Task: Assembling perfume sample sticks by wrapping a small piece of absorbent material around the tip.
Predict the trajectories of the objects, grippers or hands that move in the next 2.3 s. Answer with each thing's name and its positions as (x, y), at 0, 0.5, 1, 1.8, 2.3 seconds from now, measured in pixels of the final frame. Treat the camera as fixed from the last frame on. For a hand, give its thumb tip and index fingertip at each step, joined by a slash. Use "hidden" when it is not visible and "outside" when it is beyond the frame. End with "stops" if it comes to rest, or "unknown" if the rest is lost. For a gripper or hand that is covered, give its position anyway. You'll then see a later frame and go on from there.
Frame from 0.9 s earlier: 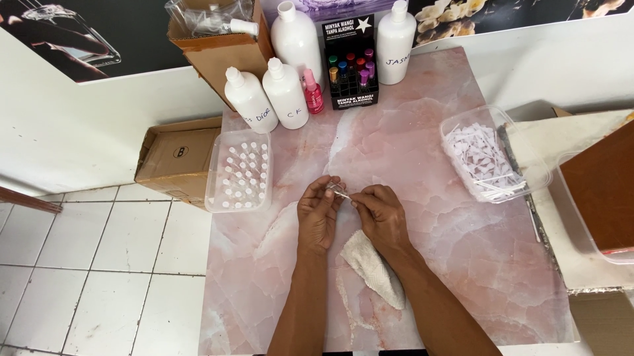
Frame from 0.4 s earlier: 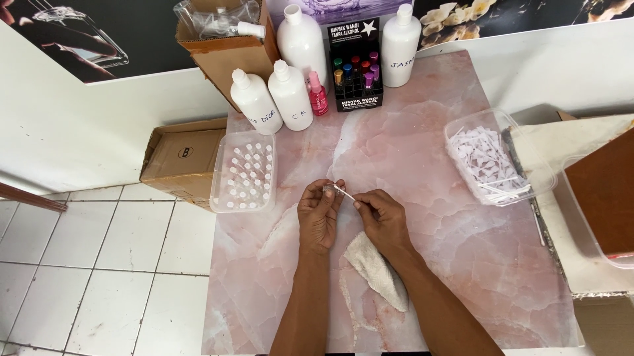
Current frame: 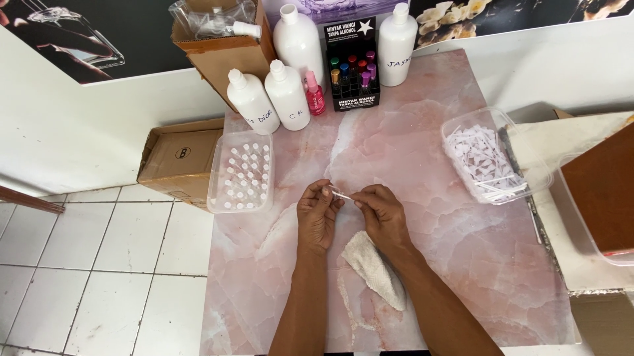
left hand: (329, 188)/(327, 182) (332, 183)/(333, 193) (329, 178)/(338, 194) (325, 182)/(327, 180) (331, 189)/(331, 179)
right hand: (358, 198)/(349, 195) (355, 200)/(346, 199) (343, 210)/(346, 194) (357, 201)/(351, 197) (357, 204)/(350, 198)

